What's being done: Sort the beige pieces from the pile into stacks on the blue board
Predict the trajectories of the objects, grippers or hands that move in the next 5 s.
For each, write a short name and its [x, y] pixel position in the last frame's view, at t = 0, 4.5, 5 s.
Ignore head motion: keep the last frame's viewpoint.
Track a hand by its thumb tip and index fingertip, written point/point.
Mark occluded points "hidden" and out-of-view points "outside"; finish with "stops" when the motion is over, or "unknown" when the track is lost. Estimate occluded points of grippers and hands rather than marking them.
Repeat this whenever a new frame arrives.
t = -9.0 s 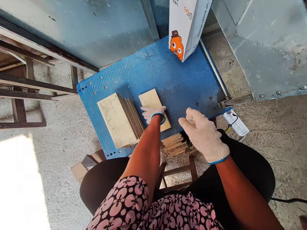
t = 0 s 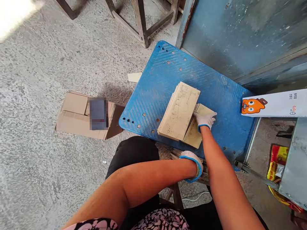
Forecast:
beige rectangular plate: hidden [186, 177] [204, 189]
right hand: [191, 112]/[216, 114] [194, 183]/[192, 181] unknown

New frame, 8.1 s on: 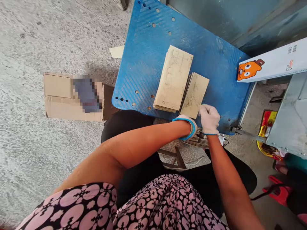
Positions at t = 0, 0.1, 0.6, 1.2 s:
right hand: [201, 107]/[200, 107] [200, 123]/[199, 123] [189, 146]/[189, 140] [186, 148]/[187, 148]

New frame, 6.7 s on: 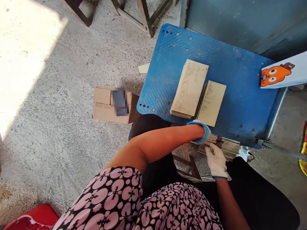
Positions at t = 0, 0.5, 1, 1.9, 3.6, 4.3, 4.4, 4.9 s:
beige rectangular plate: hidden hidden [214, 166] [214, 152] [215, 103] stops
right hand: [208, 148]/[209, 144] [206, 151]/[205, 150] [205, 153]/[206, 147] [210, 151]/[210, 153] [203, 103]/[229, 97] [213, 99]/[230, 97] [221, 104]/[229, 102] [206, 149]/[206, 150]

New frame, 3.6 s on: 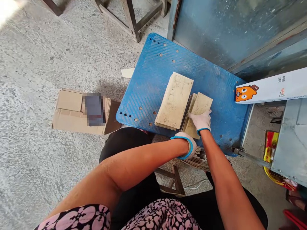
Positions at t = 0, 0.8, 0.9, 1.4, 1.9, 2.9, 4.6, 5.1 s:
beige rectangular plate: hidden hidden hidden hidden [198, 175] [200, 151] [197, 115] [197, 115]
right hand: [188, 115]/[211, 111] [197, 113]/[212, 111] [204, 118]/[212, 116] [190, 162]/[190, 163] [189, 163]/[188, 164] [215, 148]/[213, 145] [186, 117]/[208, 111] [186, 116]/[208, 110]

